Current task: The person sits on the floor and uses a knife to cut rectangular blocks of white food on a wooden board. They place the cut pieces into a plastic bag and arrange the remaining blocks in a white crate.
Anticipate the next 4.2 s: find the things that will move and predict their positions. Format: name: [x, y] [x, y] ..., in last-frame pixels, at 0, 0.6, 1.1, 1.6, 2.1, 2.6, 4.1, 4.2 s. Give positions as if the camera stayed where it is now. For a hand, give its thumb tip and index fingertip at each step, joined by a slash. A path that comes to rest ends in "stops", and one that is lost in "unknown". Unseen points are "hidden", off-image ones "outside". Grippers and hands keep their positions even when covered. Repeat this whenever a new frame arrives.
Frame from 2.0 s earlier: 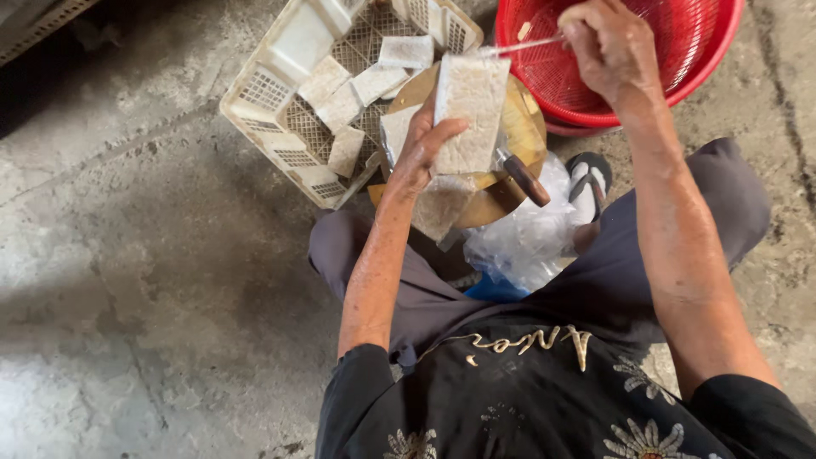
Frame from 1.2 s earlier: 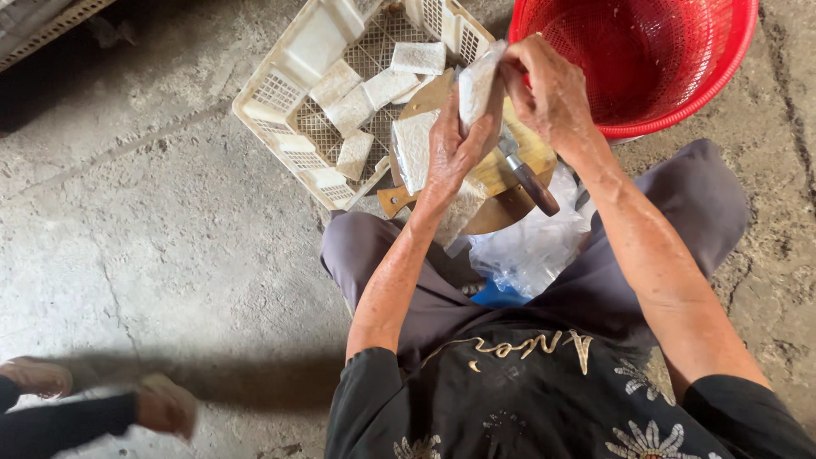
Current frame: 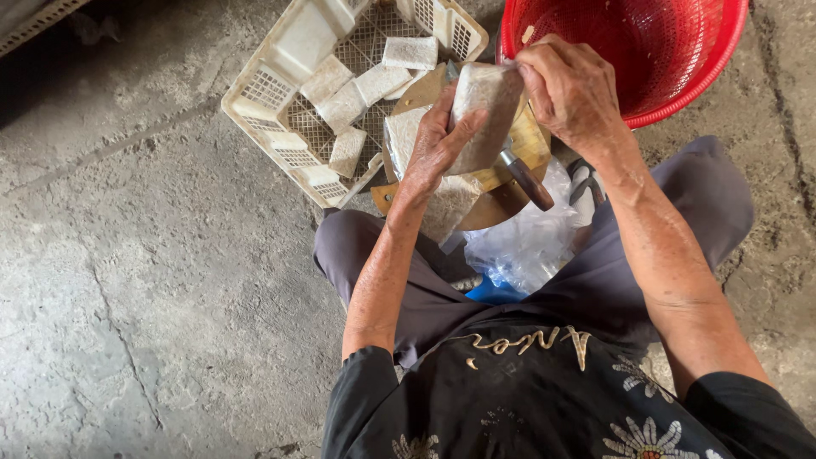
white tempeh block: [482, 115] [492, 138] [484, 120] [485, 135] [495, 140] [495, 147] [468, 102] [472, 99]
clear plastic wrapper: [485, 110] [492, 135] [487, 117] [488, 132] [498, 140] [498, 149] [489, 85] [498, 77]
left hand: [483, 114]/[479, 79] [483, 140]/[486, 98] [480, 124]/[473, 87] [470, 130]/[473, 85] [500, 134]/[493, 88] [484, 121]/[491, 103] [451, 109]/[443, 88] [458, 106]/[448, 82]
right hand: [524, 65]/[524, 63] [510, 105]/[505, 89] [530, 85]/[524, 88] [514, 97]/[508, 100] [522, 99]/[515, 106] [515, 98]/[512, 104] [518, 63]/[515, 74] [528, 54]/[522, 66]

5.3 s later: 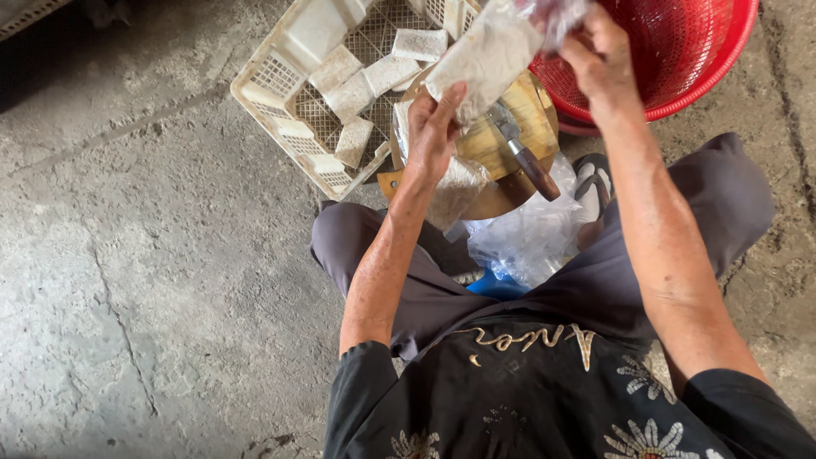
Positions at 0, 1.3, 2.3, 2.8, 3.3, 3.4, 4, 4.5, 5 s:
white tempeh block: [482, 64] hidden hidden [410, 31] stops
white tempeh block with brown spots: [404, 125] [404, 125] [416, 87] [315, 105] [309, 94] [315, 91] [300, 98] [317, 95] [330, 92]
large knife with wooden handle: [510, 135] [510, 135] [491, 101] [415, 164] [420, 161] [420, 157] [380, 115] [423, 75] [428, 128]
clear plastic wrapper: [548, 20] [515, 241] hidden hidden hidden hidden hidden hidden hidden
clear plastic wrapper: [404, 125] [404, 125] [416, 87] [311, 106] [309, 94] [315, 91] [300, 98] [317, 95] [330, 92]
left hand: [460, 88]/[462, 94] [396, 44]/[387, 29] [405, 72]/[383, 58] [380, 56]/[395, 32] [331, 66]/[368, 35] [335, 64]/[336, 42] [343, 78]/[345, 60] [340, 72]/[357, 57] [353, 74]/[372, 47]
right hand: [554, 26]/[551, 22] [540, 240]/[502, 229] [529, 152]/[520, 116] [513, 199]/[503, 162] [515, 203]/[504, 168] [516, 199]/[507, 165] [479, 158]/[469, 121] [519, 127]/[509, 94] [519, 174]/[511, 144]

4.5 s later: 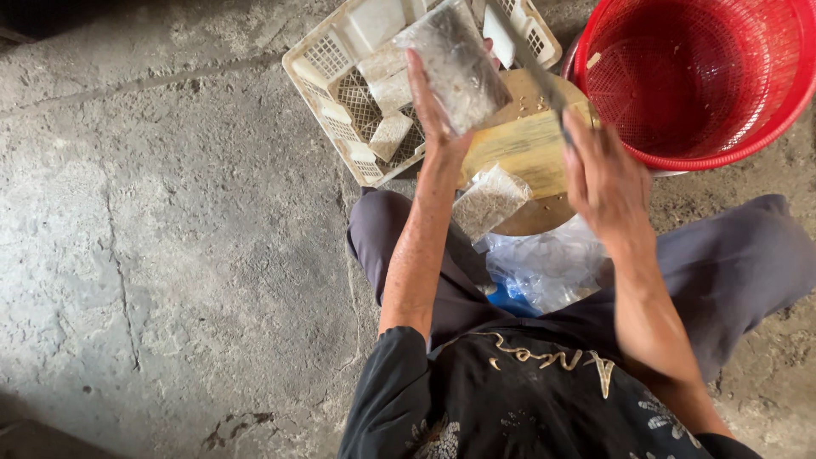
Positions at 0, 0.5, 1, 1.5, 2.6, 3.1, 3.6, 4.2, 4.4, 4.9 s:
white tempeh block with brown spots: [454, 66] [459, 65] [448, 64] [461, 67] [486, 83] [511, 118] [513, 131] [517, 171] [520, 135] [534, 127]
large knife with wooden handle: [537, 74] [530, 124] [508, 122] [511, 87] [555, 142] [546, 63] [548, 67] [661, 72] [697, 74] [606, 55]
clear plastic wrapper: [454, 66] [459, 65] [448, 64] [461, 67] [486, 83] [511, 118] [513, 131] [517, 171] [520, 132] [535, 124]
left hand: [407, 64]/[419, 55] [419, 69]/[435, 49] [410, 70]/[420, 47] [443, 80]/[432, 44] [446, 51]/[502, 53] [488, 99]/[503, 71] [494, 105]/[512, 88] [473, 154]/[526, 138] [477, 104]/[517, 102] [527, 113]/[500, 93]
right hand: [571, 152]/[570, 119] [561, 197]/[563, 166] [544, 192]/[546, 162] [543, 165]/[545, 127] [598, 204]/[594, 176] [573, 142]/[572, 108] [598, 122]/[589, 101] [680, 146]/[664, 124] [678, 153]/[671, 130] [602, 121]/[613, 104]

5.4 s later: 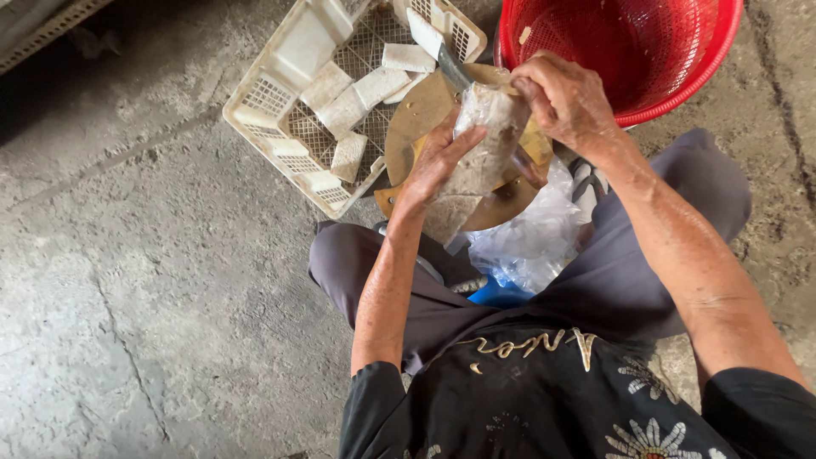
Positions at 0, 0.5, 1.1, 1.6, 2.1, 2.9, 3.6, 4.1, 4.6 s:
white tempeh block with brown spots: [487, 135] [478, 118] [483, 131] [497, 135] [506, 142] [507, 158] [482, 141] [445, 126] [451, 138]
clear plastic wrapper: [487, 133] [478, 118] [483, 130] [497, 135] [501, 142] [499, 156] [476, 136] [457, 121] [465, 120]
left hand: [483, 128]/[480, 100] [472, 123]/[462, 90] [463, 132]/[468, 105] [482, 129]/[477, 91] [477, 117]/[483, 119] [486, 129]/[495, 119] [453, 109]/[464, 102] [448, 129]/[446, 113] [451, 144]/[441, 111]
right hand: [522, 80]/[521, 81] [535, 82]/[530, 70] [522, 102]/[509, 93] [531, 86]/[514, 89] [510, 101]/[508, 104] [505, 111]/[503, 115] [492, 124]/[488, 130] [474, 121]/[478, 130] [479, 108]/[475, 100]

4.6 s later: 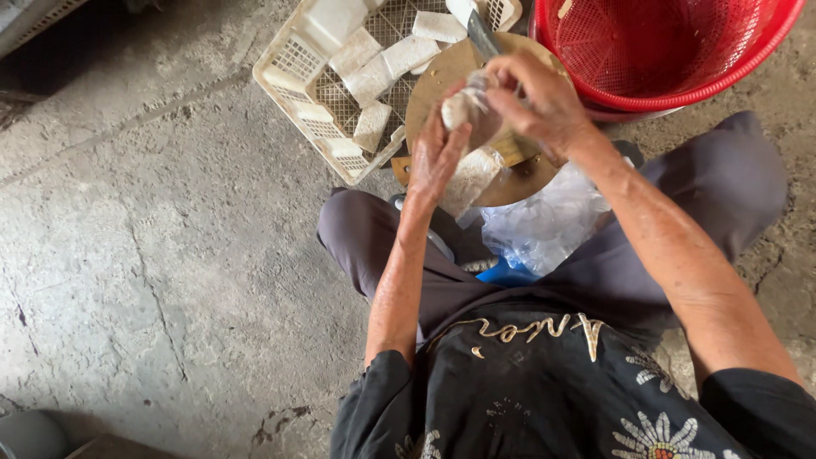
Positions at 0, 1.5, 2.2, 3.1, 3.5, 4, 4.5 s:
white tempeh block with brown spots: [467, 115] hidden hidden [439, 36] stops
white tempeh block: [471, 180] [471, 180] [469, 148] [479, 85] [481, 100] [470, 112] [471, 118]
clear plastic wrapper: [482, 97] [515, 237] hidden hidden hidden hidden hidden
clear plastic wrapper: [471, 182] [471, 182] [469, 147] [490, 88] [491, 105] [463, 97] [472, 122]
left hand: [465, 121]/[458, 86] [431, 12]/outside [463, 180]/[448, 155] [483, 92]/[485, 74] [493, 120]/[498, 93] [492, 148]/[498, 113] [501, 147]/[503, 114]
right hand: [498, 84]/[495, 76] [536, 233]/[506, 224] [485, 157]/[494, 156] [531, 58]/[529, 51] [567, 26]/[567, 43] [563, 71]/[539, 56] [523, 87]/[521, 89]

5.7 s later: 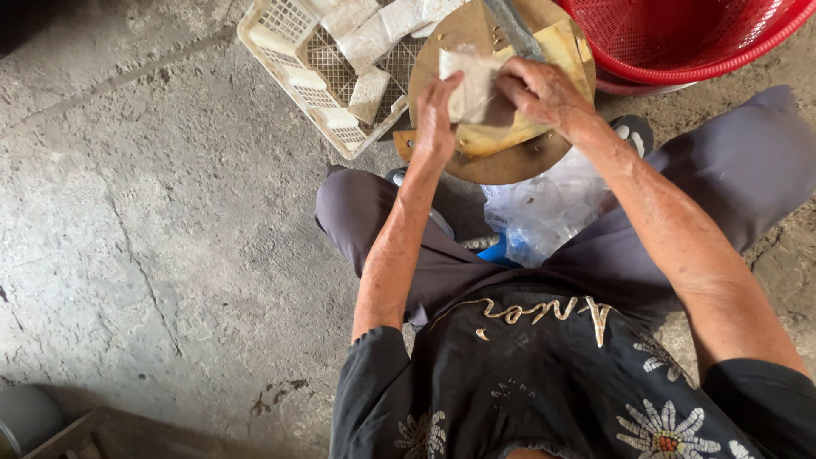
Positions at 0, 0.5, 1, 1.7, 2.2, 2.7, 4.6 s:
white tempeh block: [473, 89] [468, 44] [334, 41] [334, 63] hidden hidden hidden
clear plastic wrapper: [485, 89] [529, 21] [521, 97] [513, 186] [504, 194] [515, 188] [516, 170]
left hand: [448, 81]/[460, 71] [421, 65]/[425, 36] [296, 88]/[299, 61] [308, 89]/[300, 69] unknown
right hand: [500, 84]/[503, 85] outside/[613, 9] outside [558, 219]/[535, 204] [535, 227]/[522, 209] [532, 217]/[523, 204] [541, 189]/[522, 172]

